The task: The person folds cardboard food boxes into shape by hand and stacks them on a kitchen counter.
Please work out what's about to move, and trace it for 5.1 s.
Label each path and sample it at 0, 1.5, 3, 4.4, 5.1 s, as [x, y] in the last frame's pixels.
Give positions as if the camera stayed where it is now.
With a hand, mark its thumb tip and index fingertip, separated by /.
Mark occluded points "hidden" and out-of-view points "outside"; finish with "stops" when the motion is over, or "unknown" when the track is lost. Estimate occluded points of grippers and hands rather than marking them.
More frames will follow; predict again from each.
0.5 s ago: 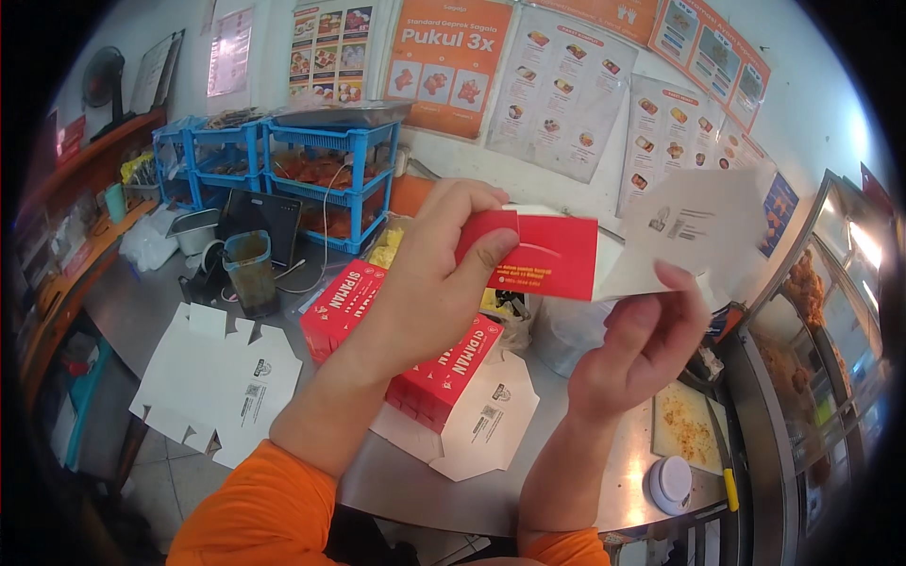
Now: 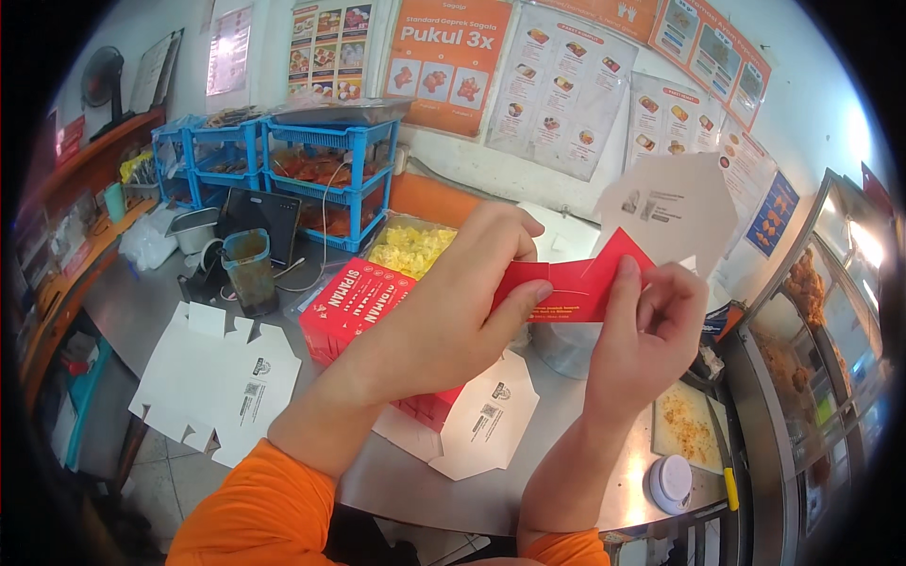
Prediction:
red cardboard food box with white lid flap: [587, 276] [539, 240] [561, 441] [481, 383] [500, 371]
left hand: [532, 287]/[523, 261] [499, 252]/[489, 232] [460, 426]/[475, 402] [433, 402]/[450, 376] [472, 414]/[466, 388]
right hand: [614, 266]/[640, 246] [513, 294]/[516, 216] [549, 505]/[577, 486] [448, 425]/[446, 412] [474, 428]/[476, 407]

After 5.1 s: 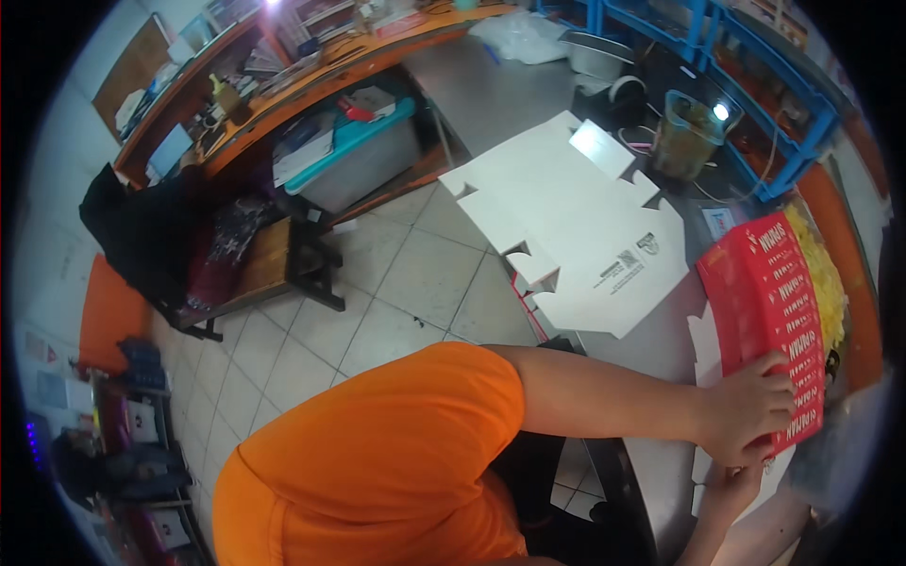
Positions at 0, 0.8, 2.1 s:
red cardboard food box with white lid flap: [786, 433] [792, 426] [763, 387]
left hand: [757, 454]/[774, 430] [764, 452]/[783, 425] [696, 281]/[712, 259]
right hand: [727, 451]/[745, 438] [726, 449]/[737, 431] [814, 417]/[801, 406]

